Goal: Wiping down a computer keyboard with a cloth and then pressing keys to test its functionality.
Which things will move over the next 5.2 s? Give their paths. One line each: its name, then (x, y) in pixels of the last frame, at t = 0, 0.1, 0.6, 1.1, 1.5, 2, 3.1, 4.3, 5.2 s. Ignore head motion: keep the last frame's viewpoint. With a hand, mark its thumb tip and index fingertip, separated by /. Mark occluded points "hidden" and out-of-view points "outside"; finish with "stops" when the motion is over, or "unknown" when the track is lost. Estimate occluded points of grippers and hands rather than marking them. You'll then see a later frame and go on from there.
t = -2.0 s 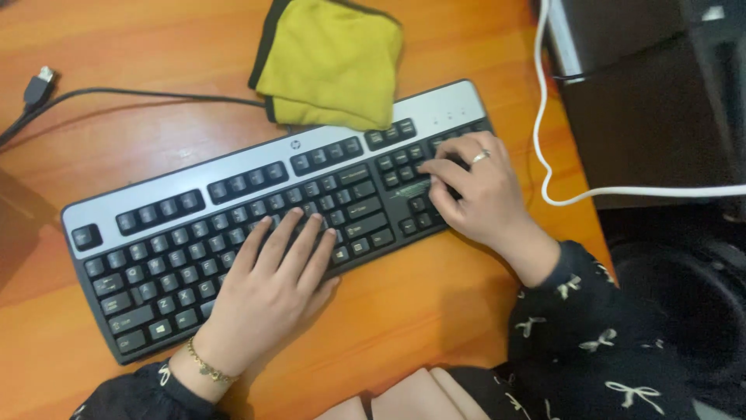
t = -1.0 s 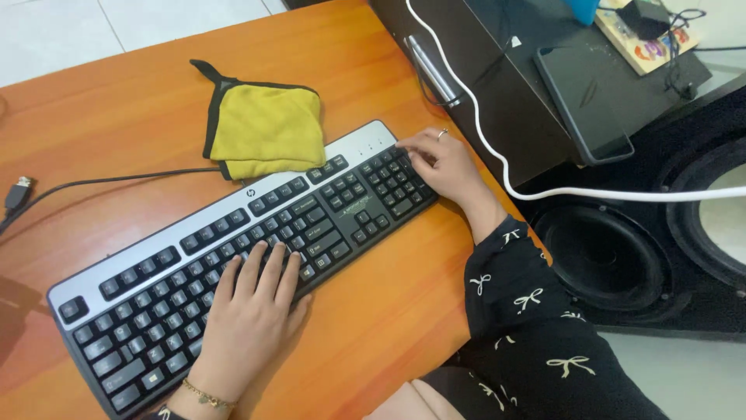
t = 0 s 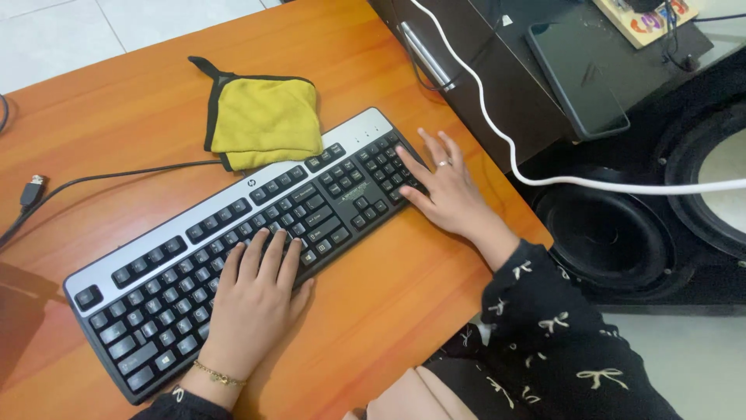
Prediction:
yellow cleaning cloth with black trim: (265, 119) (265, 119) (265, 119) (265, 119) (265, 119) (265, 119) (335, 210) (406, 218) (335, 151)
left hand: (309, 279)/(295, 240) (309, 279)/(295, 240) (308, 278)/(293, 238) (309, 278)/(293, 240) (312, 277)/(294, 240) (311, 282)/(292, 241) (320, 280)/(260, 227) stops
right hand: (400, 189)/(400, 149) (389, 179)/(385, 141) (394, 190)/(389, 155) (405, 215)/(407, 168) (361, 196)/(357, 138) (357, 194)/(351, 141) (311, 254)/(286, 203) (385, 239)/(372, 209) (292, 171)/(278, 139)

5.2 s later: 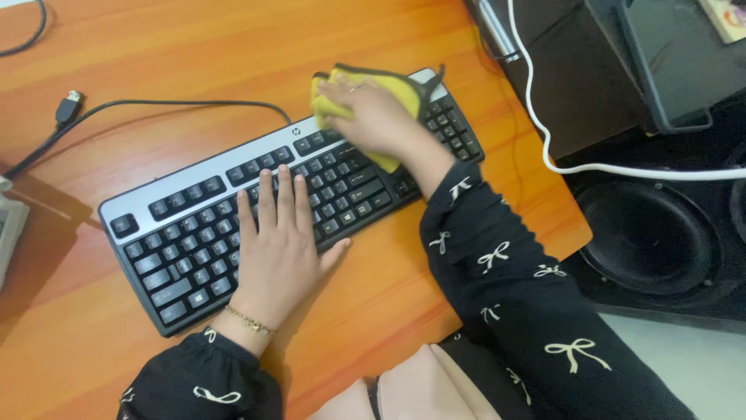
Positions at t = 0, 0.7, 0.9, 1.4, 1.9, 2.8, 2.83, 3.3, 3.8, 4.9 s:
yellow cleaning cloth with black trim: (371, 111) (450, 91) (434, 93) (308, 109) (265, 116) (436, 83) (439, 84) (475, 130) (491, 161) (456, 105)
right hand: (327, 123)/(316, 88) (425, 84)/(422, 56) (410, 90)/(404, 70) (269, 148)/(245, 115) (230, 161)/(189, 63) (408, 83)/(415, 39) (412, 84)/(417, 41) (454, 127)/(454, 90) (471, 160)/(473, 119) (432, 102)/(435, 60)

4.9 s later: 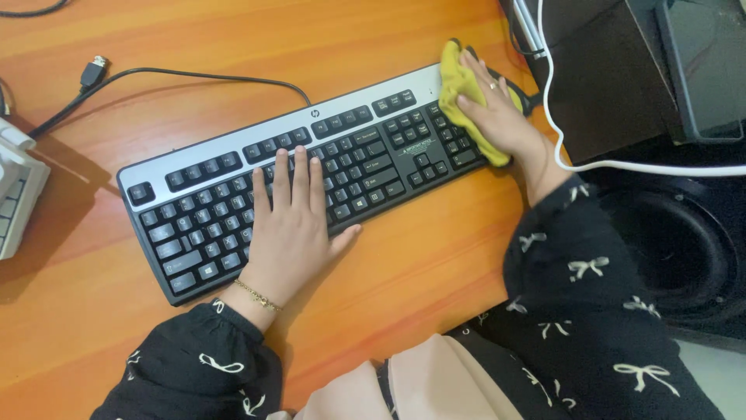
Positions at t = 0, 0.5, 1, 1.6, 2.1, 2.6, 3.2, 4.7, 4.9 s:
yellow cleaning cloth with black trim: (481, 103) (486, 149) (460, 97) (469, 117) (486, 161) (462, 106) (463, 107) (440, 79) (410, 78)
right hand: (458, 97)/(464, 55) (451, 162)/(467, 114) (419, 98)/(430, 49) (434, 121)/(441, 69) (452, 167)/(463, 114) (423, 104)/(436, 56) (424, 105)/(437, 58) (405, 78)/(407, 30) (369, 94)/(364, 41)

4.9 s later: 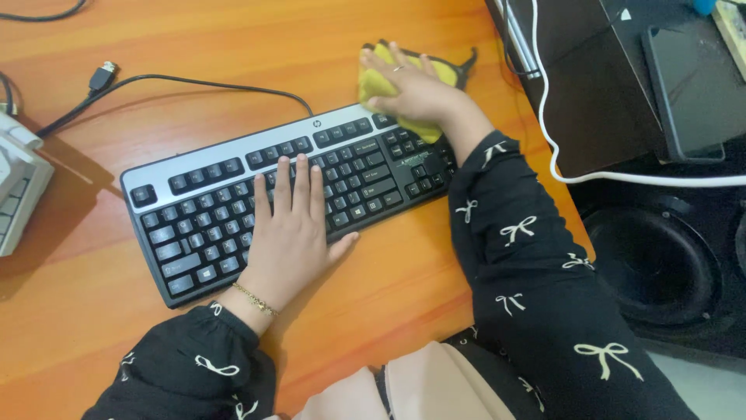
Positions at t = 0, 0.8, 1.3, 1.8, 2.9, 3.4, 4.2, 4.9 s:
yellow cleaning cloth with black trim: (410, 87) (454, 77) (386, 83) (322, 93) (248, 101) (149, 132) (140, 130) (144, 142)
left hand: (353, 234)/(311, 167) (352, 234)/(306, 164) (349, 238)/(304, 168) (346, 239)/(299, 170) (349, 275)/(353, 258) (352, 285)/(346, 285) (350, 284)/(341, 285) (349, 312)/(342, 303)
right hand: (370, 102)/(366, 51) (420, 92)/(436, 32) (350, 119)/(357, 30) (292, 140)/(280, 41) (218, 156)/(192, 49) (116, 187)/(74, 85) (80, 171)/(59, 119) (93, 160)/(63, 124)

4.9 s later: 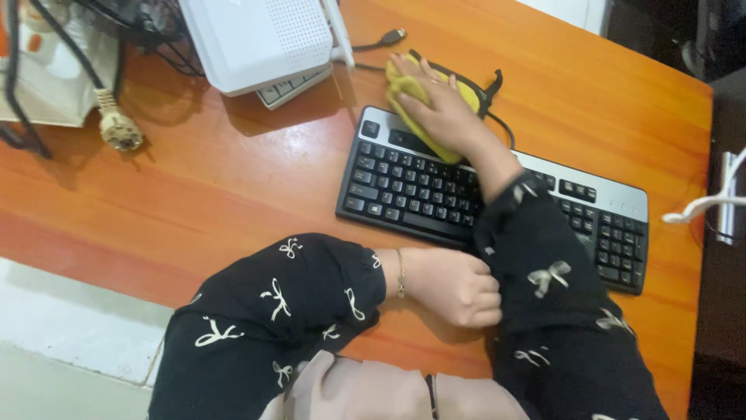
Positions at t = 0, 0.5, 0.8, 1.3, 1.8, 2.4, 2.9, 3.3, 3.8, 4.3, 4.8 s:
yellow cleaning cloth with black trim: (436, 105) (434, 155) (420, 154) (351, 136) (329, 185) (341, 134) (339, 155) (327, 197) (314, 220) (327, 195) (329, 164)
left hand: (477, 316)/(474, 305) (509, 219)/(524, 168) (495, 178)/(485, 118) (423, 146)/(379, 85) (397, 199)/(352, 142) (403, 130)/(369, 77) (401, 168)/(372, 110) (390, 210)/(353, 152) (364, 227)/(347, 177) (379, 172)/(365, 126) (374, 137)/(366, 100)
right hand: (396, 98)/(390, 67) (539, 206)/(563, 160) (567, 221)/(596, 184) (563, 218)/(593, 182) stops

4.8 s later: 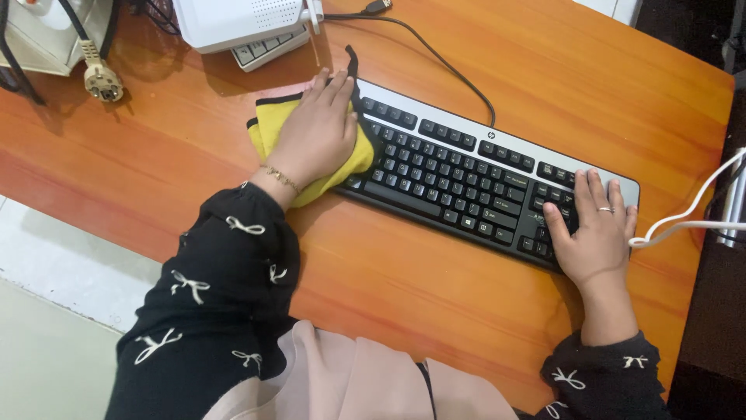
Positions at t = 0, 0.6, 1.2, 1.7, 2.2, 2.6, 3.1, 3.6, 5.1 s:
yellow cleaning cloth with black trim: (312, 142) (285, 214) (347, 254) (306, 240) (305, 235) (392, 255) (449, 294) stops
left hand: (352, 116)/(347, 79) (321, 199)/(321, 153) (389, 254)/(406, 212) (341, 227)/(347, 180) (341, 228)/(349, 178) (431, 260)/(459, 223) (479, 300)/(508, 285) (431, 196)/(441, 145) (438, 211)/(445, 179)
right hand: (547, 208)/(580, 173) (544, 208)/(576, 173) (545, 205)/(580, 171) (543, 204)/(577, 171) (545, 204)/(578, 171) (545, 205)/(578, 172) (545, 202)/(578, 170) (458, 217)/(480, 176) (447, 216)/(475, 178)

